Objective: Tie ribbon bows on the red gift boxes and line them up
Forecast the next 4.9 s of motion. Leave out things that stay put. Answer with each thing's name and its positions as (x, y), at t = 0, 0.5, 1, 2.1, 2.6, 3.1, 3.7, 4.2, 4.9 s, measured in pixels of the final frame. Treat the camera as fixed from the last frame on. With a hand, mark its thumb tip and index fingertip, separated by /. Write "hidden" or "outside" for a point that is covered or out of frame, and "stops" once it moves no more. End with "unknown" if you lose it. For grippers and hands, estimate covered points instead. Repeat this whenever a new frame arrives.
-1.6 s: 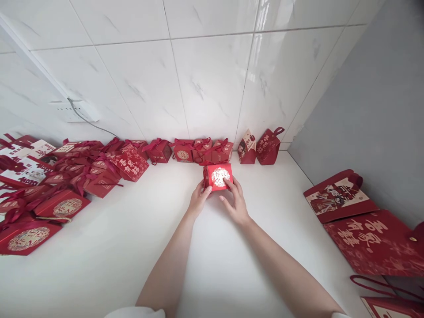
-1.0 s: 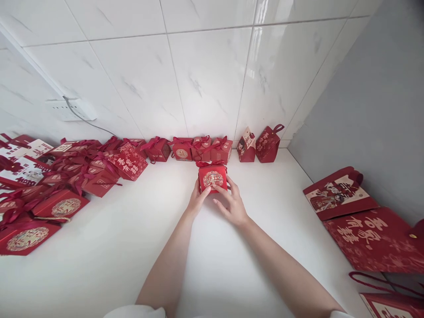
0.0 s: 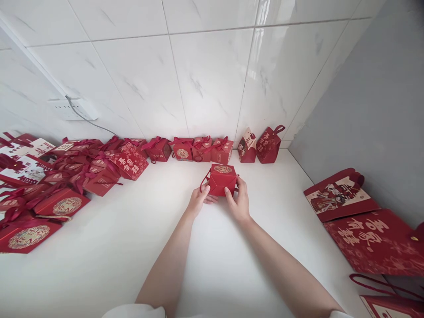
red gift box with round gold emblem: (223, 179) (218, 178) (218, 185) (219, 188) (219, 183) (222, 187) (214, 190) (216, 193) outside
left hand: (210, 186)/(212, 180) (200, 183)/(206, 180) (215, 193)/(209, 180) (219, 202)/(209, 178) (195, 185)/(204, 181) (208, 189)/(209, 192) (192, 180)/(194, 169) (232, 199)/(217, 167) outside
right hand: (228, 189)/(235, 176) (232, 188)/(232, 187) (229, 189)/(236, 179) unknown

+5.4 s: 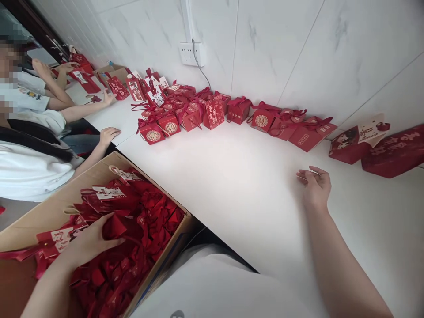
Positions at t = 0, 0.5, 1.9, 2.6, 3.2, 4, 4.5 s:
red gift box with round gold emblem: (115, 227) (149, 225) hidden hidden hidden hidden hidden
red gift box with cream label and ribbon bow: (311, 134) (311, 134) (311, 134) (314, 123) (313, 126) (295, 156) (291, 160)
left hand: (122, 237)/(116, 213) (157, 230)/(148, 212) (251, 128)/(251, 106) (321, 138)/(313, 112) (315, 137)/(296, 110) (273, 138)/(269, 132) (271, 143)/(271, 155)
right hand: (307, 172)/(311, 168) (307, 173)/(310, 169) (302, 164)/(301, 162) (305, 159)/(305, 156) (311, 158)/(314, 154) (333, 165)/(331, 160) (318, 162)/(318, 158)

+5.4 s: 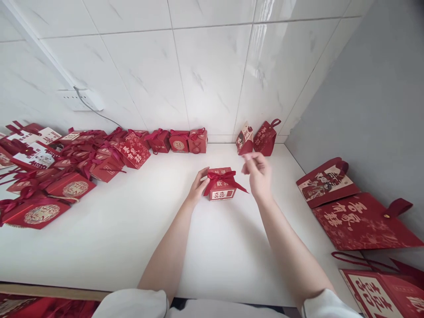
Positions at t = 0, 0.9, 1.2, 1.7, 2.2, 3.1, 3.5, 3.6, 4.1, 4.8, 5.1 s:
red gift box with cream label and ribbon bow: (221, 184) (222, 179) (220, 180) (220, 189) (219, 191) (216, 191) (217, 191) (217, 191) (217, 194) (222, 199) (221, 199)
left hand: (208, 178)/(209, 168) (212, 178)/(214, 178) (211, 180)/(212, 172) (211, 186)/(209, 188) (214, 177)/(212, 182) (212, 174)/(214, 176) (218, 184)/(216, 181) (218, 186)/(215, 184) (218, 190)/(217, 189) (222, 192)/(224, 193) (227, 192)/(224, 193)
right hand: (246, 161)/(241, 163) (213, 192)/(214, 197) (218, 196)/(223, 201) (232, 194)/(240, 207) (233, 197)/(242, 208) (236, 202)/(241, 211) (235, 183)/(230, 181) (234, 186)/(230, 183) (232, 188)/(224, 188) (227, 178)/(227, 187) (227, 179)/(230, 188)

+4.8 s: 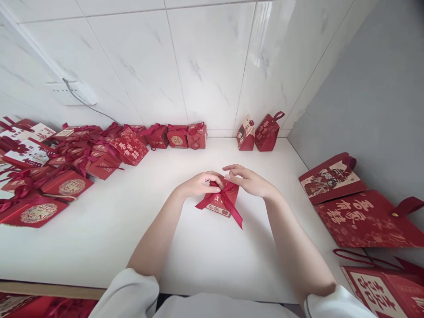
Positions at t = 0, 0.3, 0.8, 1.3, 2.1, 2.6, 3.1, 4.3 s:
red gift box with cream label and ribbon bow: (221, 197) (221, 197) (223, 195) (225, 191) (223, 196) (222, 196) (223, 191) (223, 189)
left hand: (221, 190)/(223, 191) (227, 190)/(223, 191) (220, 179)/(220, 180) (221, 190)/(221, 188) (222, 191)/(222, 189) (221, 188)/(221, 188) (220, 182)/(216, 185) (219, 188)/(221, 187)
right hand: (227, 175)/(227, 185) (227, 176)/(230, 186) (231, 177)/(229, 176) (211, 218)/(206, 213) (239, 181)/(233, 185) (233, 182)/(228, 177) (218, 209)/(210, 210) (213, 213)/(214, 222)

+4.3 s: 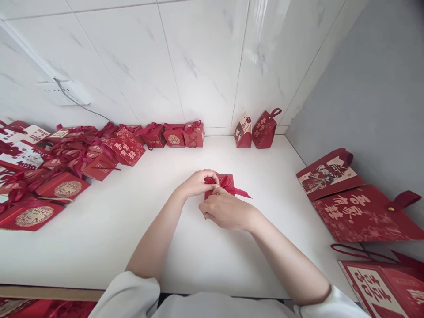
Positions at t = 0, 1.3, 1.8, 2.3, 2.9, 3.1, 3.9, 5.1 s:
left hand: (217, 187)/(219, 186) (221, 188)/(218, 187) (219, 184)/(220, 183) (214, 180)/(216, 181) (221, 187)/(220, 186) (219, 186)/(218, 184) (217, 184)/(217, 179) (205, 178)/(210, 179)
right hand: (211, 212)/(211, 221) (207, 215)/(205, 223) (218, 188)/(212, 194) (224, 172)/(224, 182) (233, 186)/(247, 195) (233, 191)/(245, 193) (237, 182)/(243, 188) (224, 172)/(221, 178)

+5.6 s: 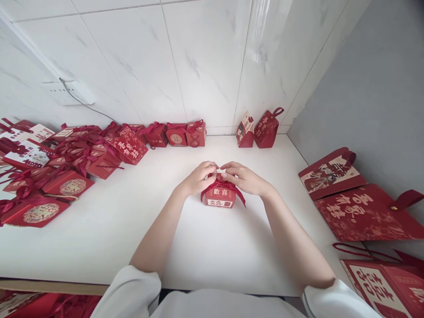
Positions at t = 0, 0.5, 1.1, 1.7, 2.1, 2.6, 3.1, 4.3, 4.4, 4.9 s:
red gift box with cream label and ribbon bow: (220, 192) (220, 191) (221, 190) (221, 190) (219, 190) (219, 190) (221, 188) (216, 186) (213, 188) (211, 190)
left hand: (215, 178)/(216, 182) (217, 180)/(213, 186) (217, 178)/(212, 185) (216, 182)/(210, 187) (212, 184)/(210, 189) (210, 184)/(209, 188) (214, 177)/(213, 184) (215, 180)/(210, 186) stops
right hand: (223, 174)/(222, 184) (228, 186)/(229, 187) (227, 179)/(231, 185) (229, 179)/(231, 184) (227, 180)/(226, 185) (227, 180)/(225, 184) (231, 172)/(228, 177) (207, 199)/(207, 205) (208, 203)/(212, 211) (213, 209)/(216, 220)

